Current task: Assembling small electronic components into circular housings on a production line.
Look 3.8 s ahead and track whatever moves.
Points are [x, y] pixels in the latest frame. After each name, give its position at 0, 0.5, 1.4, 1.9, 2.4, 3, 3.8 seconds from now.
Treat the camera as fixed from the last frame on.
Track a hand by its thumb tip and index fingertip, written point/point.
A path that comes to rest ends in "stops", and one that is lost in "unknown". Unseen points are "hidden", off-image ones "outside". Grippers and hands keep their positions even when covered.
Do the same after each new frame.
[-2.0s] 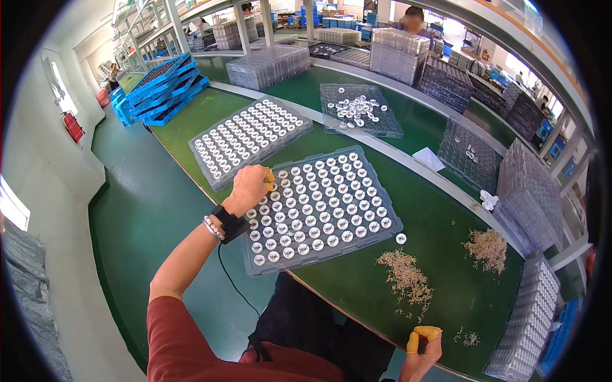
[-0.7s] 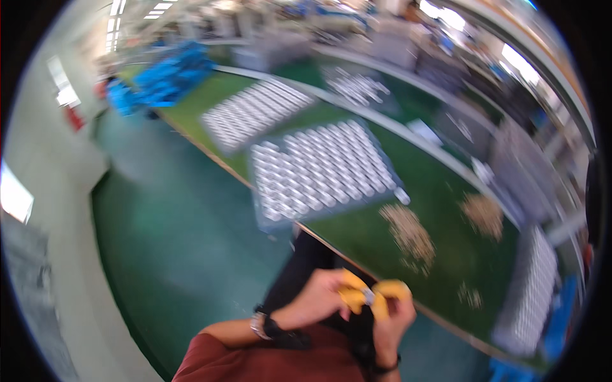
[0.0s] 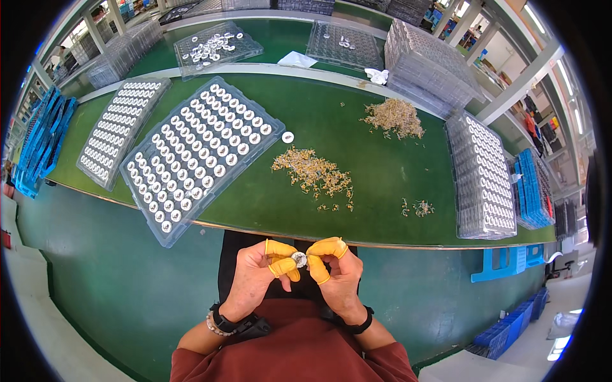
white circular housing: [299, 259] [300, 253] [301, 226] [306, 229] [311, 235] [313, 236] [318, 236]
left hand: [292, 259]/[295, 253] [297, 256]/[299, 247] [298, 225]/[304, 218] [305, 229]/[311, 220] [309, 236]/[311, 224] [310, 238]/[313, 227] [314, 239]/[315, 230]
right hand: [308, 258]/[312, 252] [306, 255]/[312, 249] [354, 219]/[360, 210] [352, 219]/[354, 214] [368, 222]/[371, 211] [351, 218]/[355, 212] [355, 220]/[360, 214]

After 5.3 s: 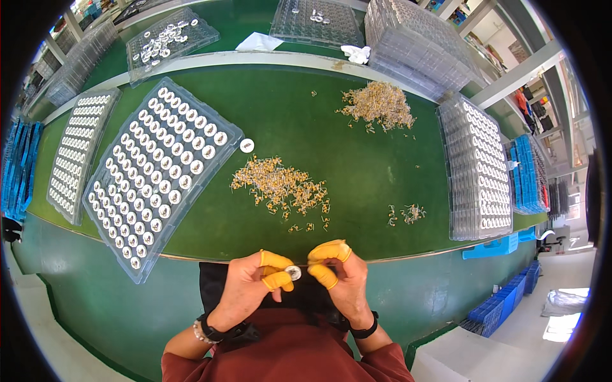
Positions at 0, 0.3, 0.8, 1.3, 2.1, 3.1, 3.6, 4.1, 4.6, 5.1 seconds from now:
white circular housing: [293, 272] [219, 255] [99, 190] hidden hidden hidden hidden hidden hidden hidden
white circular housing: hidden hidden hidden hidden [198, 246] [270, 267] [266, 264] [269, 259] [283, 265] [287, 268]
left hand: [289, 276]/[291, 265] [216, 256]/[215, 245] [95, 192]/[93, 188] [104, 174]/[101, 171] [194, 248]/[190, 237] [268, 273]/[267, 262] [263, 268]/[264, 254] [263, 259]/[269, 246] [280, 266]/[282, 251] [284, 273]/[282, 264]
right hand: [307, 267]/[315, 256] [319, 235]/[329, 228] [335, 230]/[339, 226] [338, 233]/[342, 226] [307, 248]/[312, 246] [276, 268]/[280, 265] [292, 266]/[297, 255] [314, 230]/[320, 228] [320, 240]/[321, 229] [297, 266]/[300, 257]

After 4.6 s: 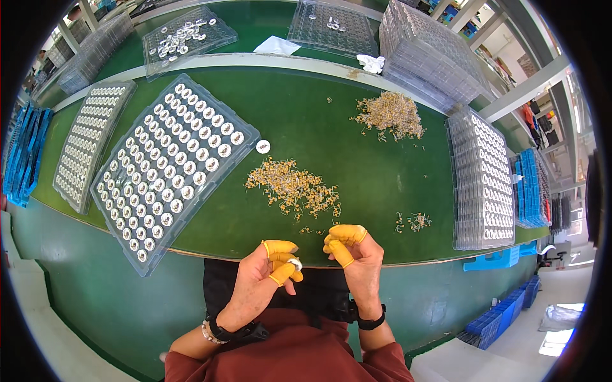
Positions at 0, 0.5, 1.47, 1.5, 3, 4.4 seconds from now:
white circular housing: [295, 264] [298, 267] [301, 273] [301, 272] [123, 175] hidden
left hand: [291, 264]/[294, 251] [295, 271]/[294, 263] [298, 277]/[297, 268] [298, 277]/[297, 268] [123, 186]/[121, 178] [290, 270]/[289, 260]
right hand: [331, 242]/[333, 231] [308, 266]/[311, 257] [305, 274]/[313, 264] [306, 274]/[314, 263] [344, 230]/[340, 223] [306, 265]/[311, 255]

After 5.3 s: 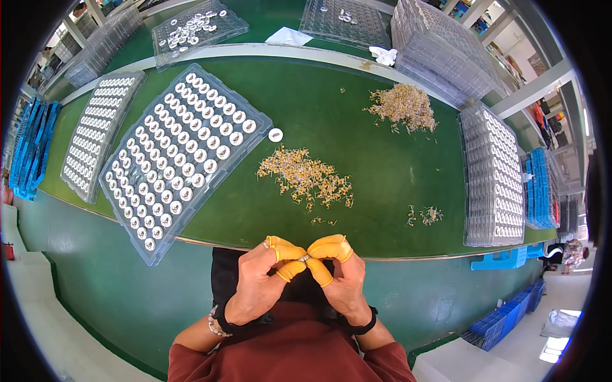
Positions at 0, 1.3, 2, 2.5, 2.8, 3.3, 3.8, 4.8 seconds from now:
white circular housing: [304, 258] [306, 258] [307, 263] [306, 262] [306, 263] [301, 267] [211, 239] hidden
left hand: [303, 266]/[302, 252] [304, 262]/[300, 251] [301, 263]/[303, 256] [299, 263]/[302, 256] [299, 264]/[301, 258] [298, 273]/[297, 263] [207, 243]/[204, 232] [131, 176]/[128, 172]
right hand: [307, 260]/[313, 252] [320, 257]/[324, 251] [313, 258]/[321, 254] [315, 259]/[322, 258] [313, 260]/[320, 257] [303, 269]/[311, 265] [323, 227]/[327, 219] [336, 222]/[339, 217]

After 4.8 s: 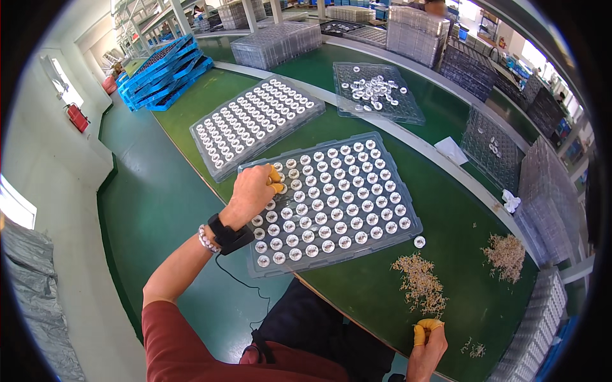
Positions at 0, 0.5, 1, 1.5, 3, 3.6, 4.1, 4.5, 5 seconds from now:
white circular housing: hidden hidden [333, 282] [366, 316] [378, 339] [379, 337] [375, 321] [379, 337] [378, 339]
small electronic component: hidden hidden hidden hidden [406, 322] [406, 322] [404, 320] [390, 341] hidden
left hand: [274, 186]/[272, 180] [267, 206]/[266, 197] [328, 281]/[334, 272] [359, 318]/[369, 307] unknown
right hand: [421, 325]/[425, 323] [409, 324]/[414, 321] [412, 328]/[417, 328] [410, 328]/[417, 323] [385, 339]/[391, 336] [379, 341]/[394, 339] [402, 327]/[410, 325] [392, 340]/[399, 336] [383, 342]/[389, 339]

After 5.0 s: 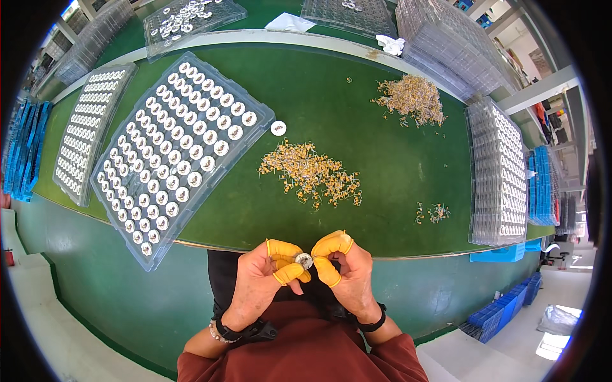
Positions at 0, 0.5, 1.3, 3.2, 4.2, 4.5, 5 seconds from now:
white circular housing: [303, 261] [303, 260] [204, 230] hidden hidden hidden hidden
white circular housing: hidden hidden hidden [282, 256] [303, 262] [308, 260] [290, 250]
left hand: [300, 266]/[299, 253] [303, 268]/[301, 256] [200, 233]/[193, 223] [277, 256]/[276, 240] [302, 269]/[301, 257] [304, 268]/[301, 254] [286, 250]/[291, 235]
right hand: [313, 259]/[317, 254] [311, 259]/[317, 257] [362, 215]/[367, 211] [347, 237]/[352, 232] [313, 261]/[318, 261] [312, 261]/[325, 256] [335, 223]/[350, 194]

